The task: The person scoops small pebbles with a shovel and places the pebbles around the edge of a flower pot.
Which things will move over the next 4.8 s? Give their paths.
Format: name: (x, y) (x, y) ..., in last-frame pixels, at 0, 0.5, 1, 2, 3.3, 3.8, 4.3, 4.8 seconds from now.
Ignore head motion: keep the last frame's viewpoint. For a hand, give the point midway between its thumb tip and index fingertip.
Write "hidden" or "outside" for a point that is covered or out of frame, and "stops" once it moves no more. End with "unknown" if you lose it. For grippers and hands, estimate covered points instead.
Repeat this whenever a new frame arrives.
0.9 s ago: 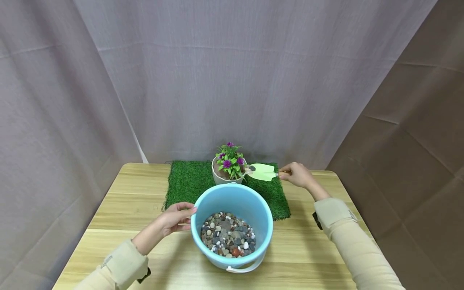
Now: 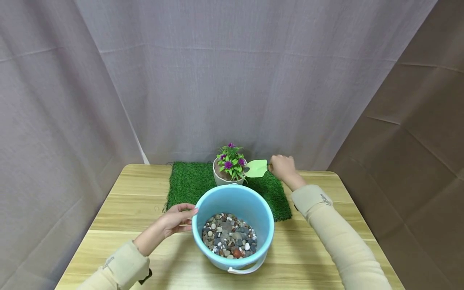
light green garden shovel with wooden handle: (260, 168) (262, 164) (263, 162) (253, 180) (238, 219) (230, 225) (227, 226) (226, 220)
right hand: (283, 167) (281, 165) (282, 163) (274, 180) (258, 212) (251, 216) stops

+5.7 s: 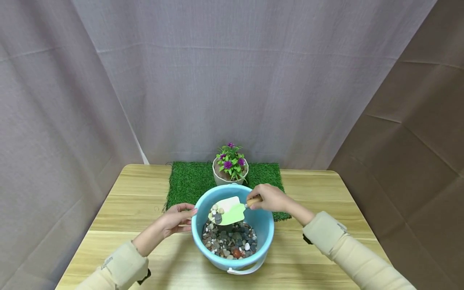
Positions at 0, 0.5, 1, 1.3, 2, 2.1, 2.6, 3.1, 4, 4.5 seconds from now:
light green garden shovel with wooden handle: (235, 209) (239, 201) (246, 193) (254, 184) (269, 170) (270, 169) (267, 162) (258, 160) (259, 153) (264, 154)
right hand: (256, 205) (260, 197) (268, 189) (276, 182) (290, 171) (289, 170) (285, 164) (277, 161) (278, 155) (284, 155)

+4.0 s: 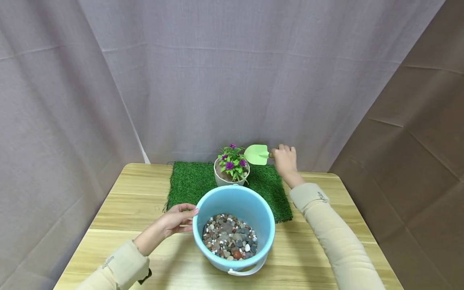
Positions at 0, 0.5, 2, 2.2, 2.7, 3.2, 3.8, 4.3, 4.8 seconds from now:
light green garden shovel with wooden handle: (261, 155) (266, 155) (240, 221) (238, 231) (230, 236) (231, 230) (236, 221) (243, 206) (249, 197)
right hand: (279, 157) (286, 157) (265, 210) (257, 222) (248, 229) (251, 222) (257, 214) (264, 201) (272, 194)

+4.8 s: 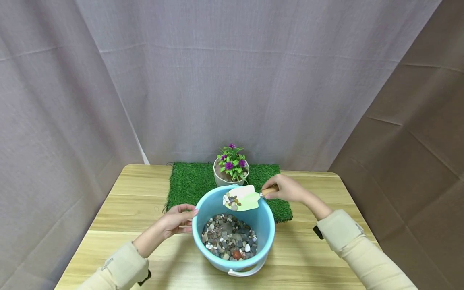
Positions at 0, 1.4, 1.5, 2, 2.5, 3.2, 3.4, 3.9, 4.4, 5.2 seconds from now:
light green garden shovel with wooden handle: (249, 197) (266, 181) (267, 180) (270, 171) (271, 166) (263, 165) (262, 164) (254, 159) (251, 155) (264, 145)
right hand: (271, 194) (288, 180) (289, 179) (290, 172) (290, 167) (280, 166) (279, 165) (273, 161) (268, 156) (283, 149)

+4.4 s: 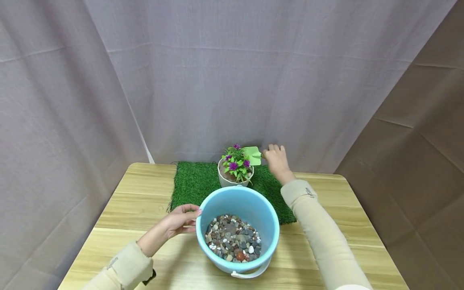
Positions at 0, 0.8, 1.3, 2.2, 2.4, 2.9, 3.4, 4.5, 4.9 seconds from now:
light green garden shovel with wooden handle: (255, 155) (268, 146) (255, 160) (243, 205) (243, 208) (244, 227) (247, 231) (233, 234) (235, 225)
right hand: (273, 157) (288, 150) (278, 162) (264, 200) (263, 203) (265, 217) (263, 222) (254, 224) (258, 216)

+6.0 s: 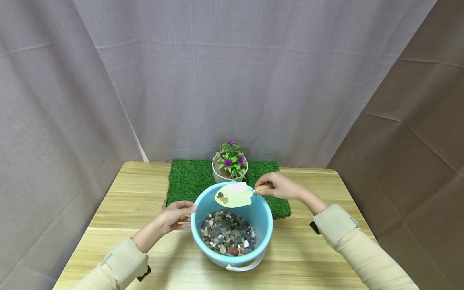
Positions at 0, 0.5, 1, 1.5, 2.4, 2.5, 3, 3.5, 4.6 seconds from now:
light green garden shovel with wooden handle: (242, 193) (255, 184) (270, 180) (271, 181) (258, 182) (256, 181) (251, 174) (257, 171) (257, 179)
right hand: (265, 190) (278, 183) (290, 180) (291, 182) (278, 184) (276, 182) (268, 175) (279, 170) (279, 176)

